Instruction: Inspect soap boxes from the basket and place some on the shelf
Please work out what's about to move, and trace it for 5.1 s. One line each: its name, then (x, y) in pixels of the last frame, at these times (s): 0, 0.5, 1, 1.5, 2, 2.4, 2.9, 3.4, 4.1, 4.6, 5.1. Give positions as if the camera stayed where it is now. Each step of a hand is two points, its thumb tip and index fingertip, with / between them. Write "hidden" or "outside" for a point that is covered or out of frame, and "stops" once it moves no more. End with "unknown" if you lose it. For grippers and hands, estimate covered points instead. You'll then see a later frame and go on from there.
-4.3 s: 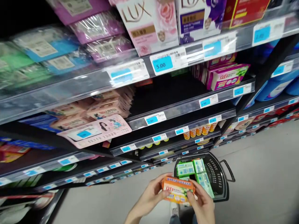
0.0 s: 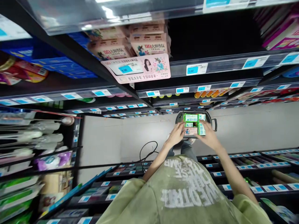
pale pink soap pack: (191, 131) (188, 131) (187, 131) (170, 140) (168, 144) (174, 149) (167, 145) (166, 148) (164, 148) (165, 148) (166, 148)
left hand: (185, 130)/(187, 123) (181, 151)/(184, 141) (178, 146)/(181, 137) (172, 142)/(171, 134) (158, 143)/(162, 127) (157, 145)/(165, 134) (150, 139)/(154, 139) (148, 143)/(153, 141) (146, 143)/(151, 141) (148, 143)/(153, 140) (149, 144)/(154, 141)
right hand: (194, 134)/(199, 120) (194, 135)/(189, 127) (193, 135)/(189, 128) (175, 144)/(174, 136) (177, 148)/(181, 134) (193, 151)/(187, 141) (184, 147)/(182, 145) (186, 150)/(184, 148) (183, 150)/(182, 148) (185, 150)/(183, 149) (185, 151)/(184, 150)

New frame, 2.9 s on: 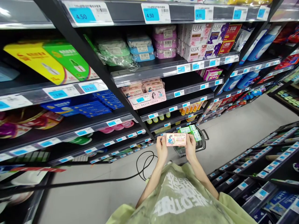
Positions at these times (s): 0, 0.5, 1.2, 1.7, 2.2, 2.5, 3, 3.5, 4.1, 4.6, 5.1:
pale pink soap pack: (176, 139) (176, 141) (174, 142) (176, 142) (176, 142) (177, 143) (178, 142) (171, 144) (172, 146) stops
left hand: (164, 137)/(165, 140) (164, 138)/(165, 141) (162, 140)/(164, 142) (164, 139)/(165, 141) (165, 139)/(165, 142) (165, 140)/(166, 142) (179, 148)/(174, 137) (177, 146)/(170, 138) (177, 154)/(171, 139) stops
right hand: (188, 134)/(186, 138) (189, 136)/(188, 140) (188, 137)/(187, 140) (189, 137)/(188, 140) (189, 138)/(188, 141) (190, 139)/(189, 142) (191, 139)/(189, 142) (185, 143)/(182, 142) (182, 140)/(182, 139) (181, 140)/(183, 146) (182, 141)/(183, 147)

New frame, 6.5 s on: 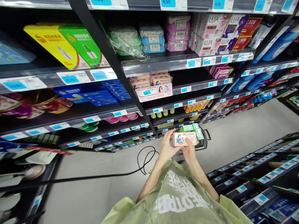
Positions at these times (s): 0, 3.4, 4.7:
left hand: (183, 146)/(176, 129) (199, 161)/(203, 159) (186, 135)/(185, 134)
right hand: (186, 138)/(185, 133) (200, 134)/(207, 133) (202, 135)/(194, 134)

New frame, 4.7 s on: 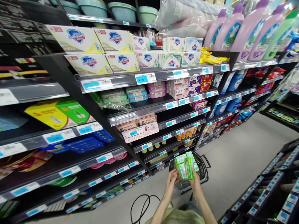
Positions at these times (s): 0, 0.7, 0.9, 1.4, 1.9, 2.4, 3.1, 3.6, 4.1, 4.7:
green soap pack: (189, 169) (188, 149) (197, 144) (211, 155) (213, 156) (212, 157) (210, 156) (211, 170) (202, 159) (201, 157)
left hand: (176, 173)/(177, 170) (182, 153)/(176, 147) (191, 154)/(182, 144) (205, 164)/(192, 150) (206, 167)/(194, 154) (204, 168)/(192, 155) (202, 168)/(191, 155) (204, 161)/(195, 154) (195, 158)/(186, 151) (190, 157)/(185, 152)
right hand: (193, 169)/(186, 168) (197, 149)/(192, 147) (210, 141)/(202, 141) (228, 149)/(219, 155) (229, 152)/(221, 157) (229, 154)/(221, 158) (226, 153)/(218, 157) (211, 166)/(205, 158) (210, 156)/(207, 152) (213, 151)/(208, 151)

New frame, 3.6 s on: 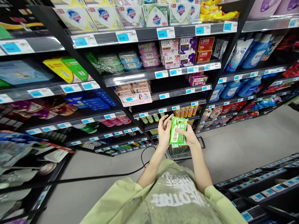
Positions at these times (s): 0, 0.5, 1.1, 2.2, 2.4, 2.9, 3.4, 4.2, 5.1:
green soap pack: (178, 131) (175, 123) (175, 122) (177, 122) (177, 121) (176, 121) (178, 119) (179, 125) (178, 122)
left hand: (171, 121)/(169, 117) (166, 118)/(163, 115) (163, 118)/(164, 116) (165, 119)/(165, 116) (165, 119)/(165, 116) (165, 118)/(165, 116) (171, 119)/(168, 113) (170, 118)/(183, 121) (171, 119)/(181, 118)
right hand: (177, 126)/(178, 122) (181, 120)/(183, 119) (185, 117)/(184, 119) (187, 117)/(185, 119) (187, 117)/(185, 118) (187, 116)/(185, 118) (188, 115)/(186, 117) (182, 120)/(186, 118) (188, 116)/(187, 117)

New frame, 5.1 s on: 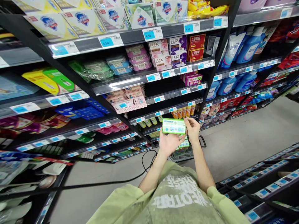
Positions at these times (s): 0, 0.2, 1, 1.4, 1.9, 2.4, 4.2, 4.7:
left hand: (166, 124)/(178, 121) (167, 124)/(178, 122) (184, 133)/(166, 121) (183, 135)/(165, 120) (173, 129)/(167, 123) (172, 132)/(163, 127) (155, 131)/(158, 130) (152, 128)/(155, 127)
right hand: (184, 119)/(183, 120) (185, 119)/(184, 120) (181, 122)/(177, 119) (188, 119)/(182, 119) (186, 120)/(182, 121) (174, 127)/(181, 116) unknown

